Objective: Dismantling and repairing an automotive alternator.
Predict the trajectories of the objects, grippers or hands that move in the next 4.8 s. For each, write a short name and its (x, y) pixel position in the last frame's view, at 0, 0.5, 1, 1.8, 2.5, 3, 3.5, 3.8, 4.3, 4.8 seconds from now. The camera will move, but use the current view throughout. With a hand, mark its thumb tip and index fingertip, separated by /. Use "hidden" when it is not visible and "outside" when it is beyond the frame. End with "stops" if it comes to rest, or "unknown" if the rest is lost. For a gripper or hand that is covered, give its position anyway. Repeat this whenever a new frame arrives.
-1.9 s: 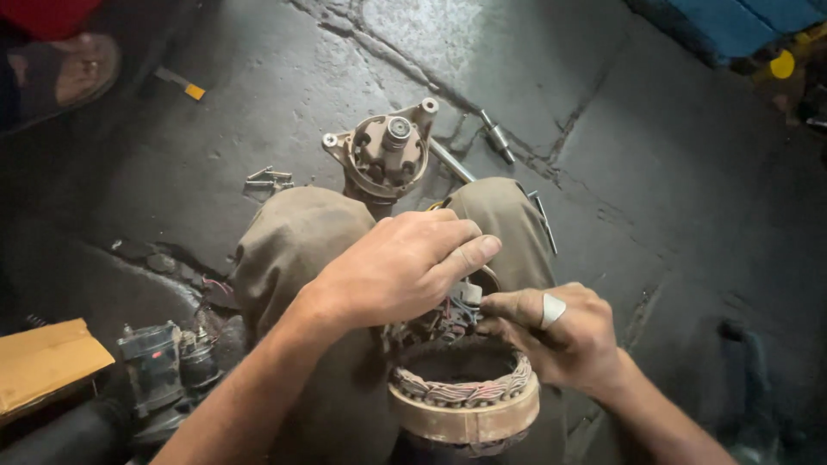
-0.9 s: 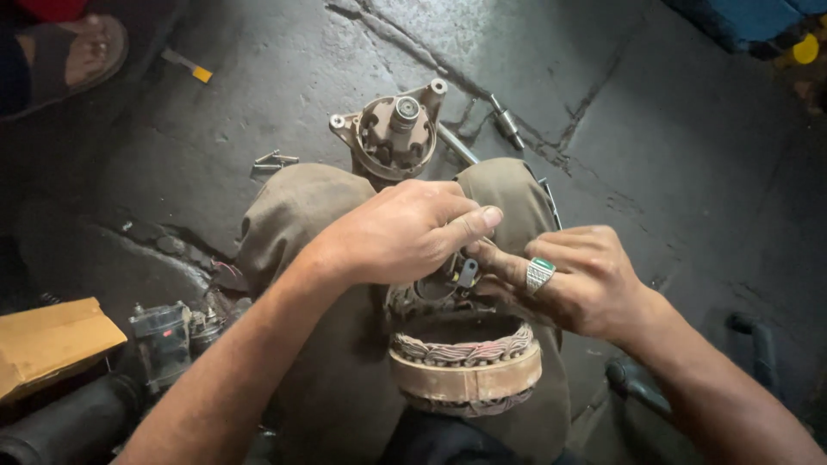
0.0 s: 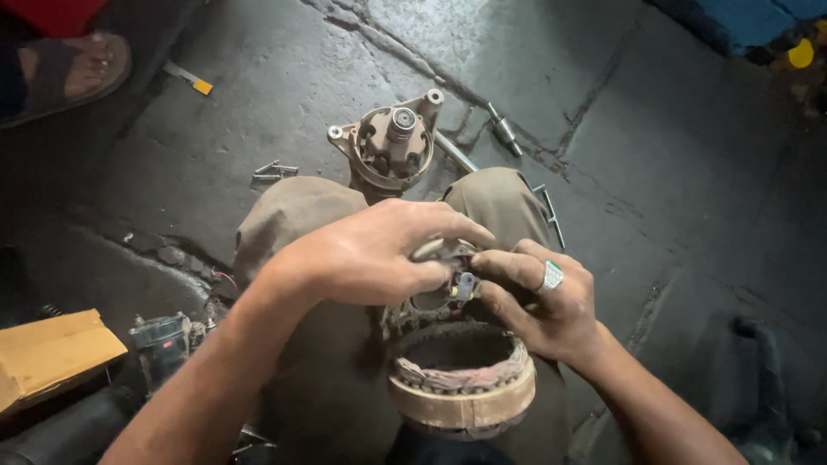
stator ring with copper windings: (461, 385) (464, 374) (465, 361) (468, 381) (463, 378) (464, 372) (463, 368) (466, 367) (475, 359) (472, 359)
small grey wired regulator: (463, 285) (459, 274) (448, 252) (464, 270) hidden hidden (465, 279) hidden hidden hidden
left hand: (446, 282)/(489, 238) (448, 262)/(471, 230) (436, 254)/(463, 226) (438, 269)/(452, 225) (461, 245)/(476, 210) (460, 247)/(474, 216) (452, 244)/(468, 228) (447, 242)/(464, 232) stops
right hand: (478, 285)/(480, 257) (472, 296)/(475, 259) (465, 262)/(464, 237) (457, 307)/(469, 222) (470, 318)/(480, 282) (473, 303)/(455, 277) (491, 318)/(503, 311) (482, 306)/(480, 286) (478, 292)/(463, 246) (470, 290)/(455, 254)

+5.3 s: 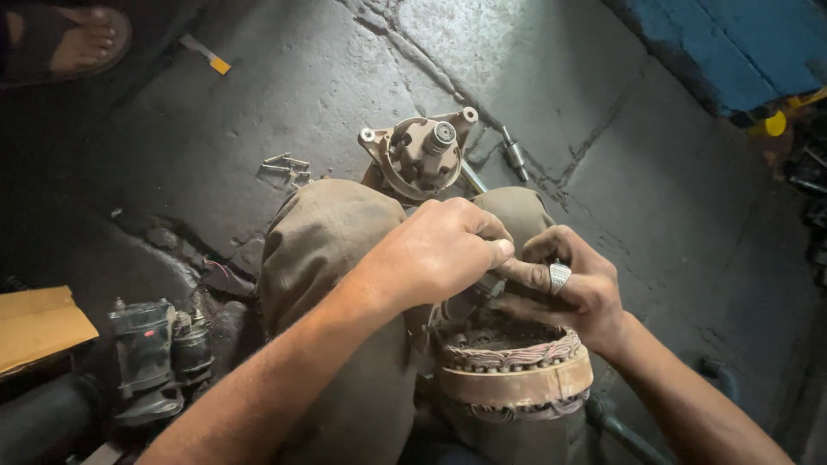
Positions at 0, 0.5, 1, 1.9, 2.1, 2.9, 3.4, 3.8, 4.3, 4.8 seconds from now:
alternator rear housing: (472, 297) (476, 299) (476, 295) (476, 303) (476, 302) (487, 284) (514, 295) (510, 274) (498, 273) (508, 286)
stator ring with copper windings: (513, 369) (510, 375) (506, 384) (511, 379) (509, 381) (514, 366) (494, 392) (484, 375) (489, 391) (501, 405)
left hand: (502, 248)/(504, 246) (506, 252)/(507, 244) (511, 259)/(513, 254) (506, 255)/(504, 248) (508, 263)/(501, 244) (511, 283)/(488, 253) (483, 297)/(503, 251) (507, 307)/(529, 233) (505, 306)/(510, 223) (491, 312)/(515, 218)
right hand: (500, 306)/(500, 258) (500, 316)/(498, 268) (499, 309)/(511, 264) (491, 301)/(504, 275) (494, 307)/(503, 278) (493, 276)/(497, 193) (563, 282)/(545, 227) (551, 314)/(559, 248) (514, 312)/(520, 233) (514, 319)/(525, 245)

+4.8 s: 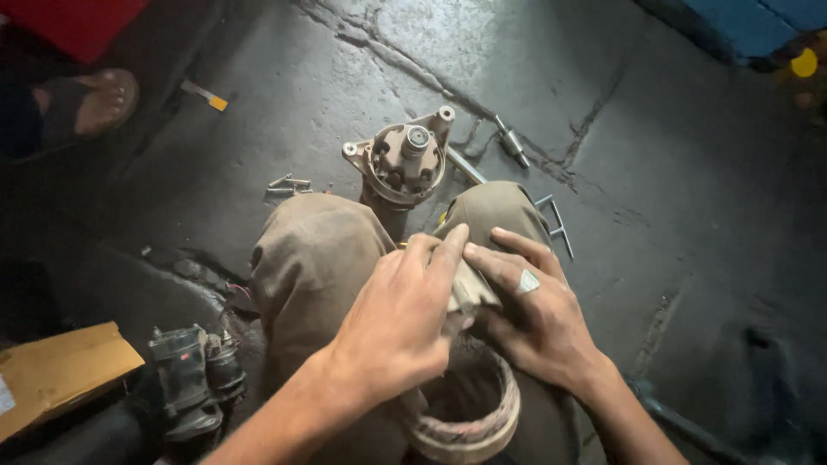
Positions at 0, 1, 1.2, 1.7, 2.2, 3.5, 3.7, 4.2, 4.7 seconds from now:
alternator rear housing: (463, 291) (484, 401) (484, 403) (484, 392) (475, 356) (476, 366) (475, 365) (473, 359) (478, 365)
stator ring with copper windings: (461, 403) hidden hidden hidden (472, 434) (467, 442) (465, 444) stops
left hand: (448, 318)/(458, 227) (461, 441)/(475, 447) (465, 442)/(493, 454) (446, 443)/(443, 443) (454, 393)/(484, 309) (453, 402)/(499, 326) (448, 390)/(494, 320) (456, 397)/(493, 313) (428, 385)/(471, 312)
right hand: (479, 318)/(472, 251) (578, 437)/(570, 407) (577, 439)/(546, 430) outside/(528, 442) (504, 455)/(520, 390) outside/(490, 385) (484, 459)/(496, 376) (508, 455)/(510, 397) (499, 417)/(501, 394)

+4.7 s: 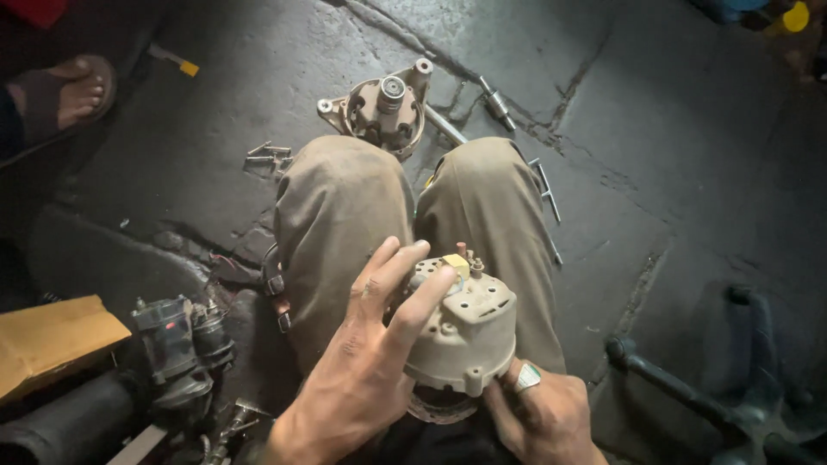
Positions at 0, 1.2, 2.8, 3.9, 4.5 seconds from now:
alternator rear housing: (460, 327) (459, 326) (457, 310) (458, 320) (464, 356)
stator ring with copper windings: (443, 400) (460, 412) hidden hidden hidden
left hand: (408, 349)/(445, 270) (468, 390)/(454, 345) (491, 432)/(477, 343) (467, 394)/(476, 372) (475, 434)/(484, 402)
right hand: (485, 379)/(486, 356) (512, 378)/(505, 342) (511, 377)/(509, 337) (508, 432)/(466, 383) (496, 454)/(499, 388)

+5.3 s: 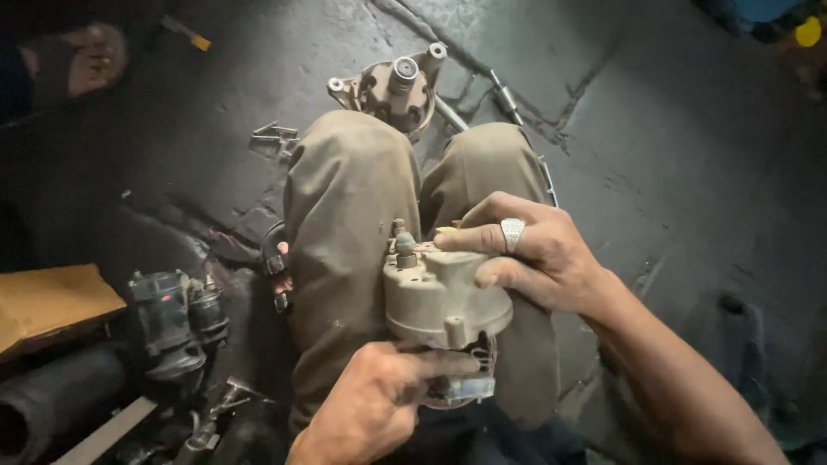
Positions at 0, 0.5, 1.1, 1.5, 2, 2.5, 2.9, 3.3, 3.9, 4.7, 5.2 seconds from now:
alternator rear housing: (447, 294) (449, 300) (453, 302) (449, 304) (445, 311) (455, 317) (444, 310) (439, 303) (442, 249) (431, 257) (425, 254)
stator ring with copper windings: (452, 381) (458, 384) (460, 383) (457, 390) (458, 392) (466, 397) (450, 394) (443, 392) (465, 362) (476, 350) (470, 355)
small grey wired regulator: (465, 386) (447, 381) (463, 390) (467, 386) hidden hidden hidden hidden hidden (444, 253) (434, 285)
left hand: (413, 401)/(478, 372) (451, 389)/(460, 370) (457, 421)/(464, 365) (431, 377)/(436, 355) (453, 370)/(427, 373) (467, 378)/(438, 385) (439, 373)/(429, 371) (417, 358)/(404, 356) (425, 259)/(452, 196) (413, 266)/(413, 228) (416, 278)/(410, 222)
right hand: (476, 289)/(444, 242) (475, 289)/(445, 241) (485, 295)/(452, 244) (485, 301)/(450, 246) (476, 305)/(445, 252) (503, 388)/(515, 363) (486, 356)/(486, 345) (476, 349)/(481, 340) (488, 279)/(477, 247) (495, 282)/(476, 260) (458, 279)/(438, 257)

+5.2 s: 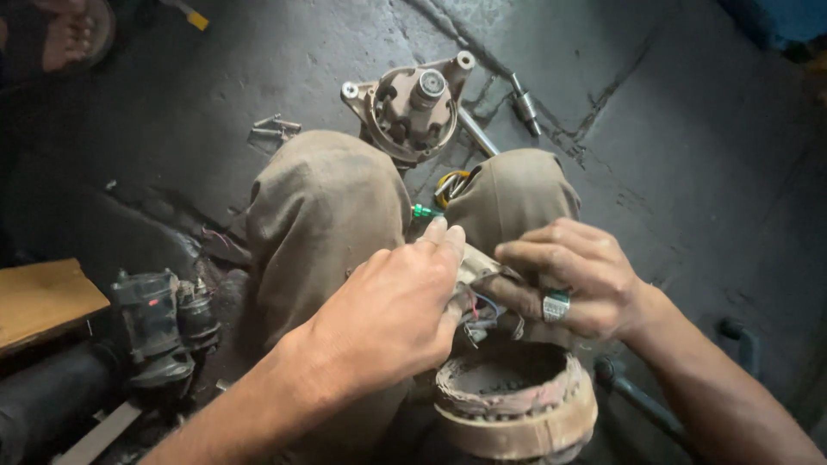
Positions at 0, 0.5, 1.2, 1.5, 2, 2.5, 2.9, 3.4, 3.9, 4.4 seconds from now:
alternator rear housing: (465, 278) (467, 270) (477, 277) (483, 275) (492, 292) (494, 292) (494, 288) (482, 298) (485, 294) (490, 295)
stator ring with copper windings: (514, 403) (507, 397) (500, 398) (503, 391) (482, 418) (482, 424) (471, 424) stops
small grey wired regulator: (476, 316) (483, 314) (486, 308) (487, 310) (482, 338) (495, 319) (479, 320) (479, 320) hidden hidden
left hand: (453, 304)/(447, 236) (457, 297)/(468, 209) (453, 286)/(469, 227) (447, 282)/(474, 233) (458, 304)/(496, 237) (456, 306)/(503, 234) (457, 308)/(498, 224) (473, 347)/(517, 262) (462, 338)/(535, 274) (447, 356)/(502, 347)
right hand: (502, 311)/(484, 286) (498, 291)/(499, 275) (535, 311)/(525, 288) (535, 314)/(526, 286) (531, 362)/(526, 335) (511, 351)/(526, 323) (492, 340)/(514, 302) (493, 332)/(506, 313) (512, 353)/(519, 336) (513, 367)/(516, 347)

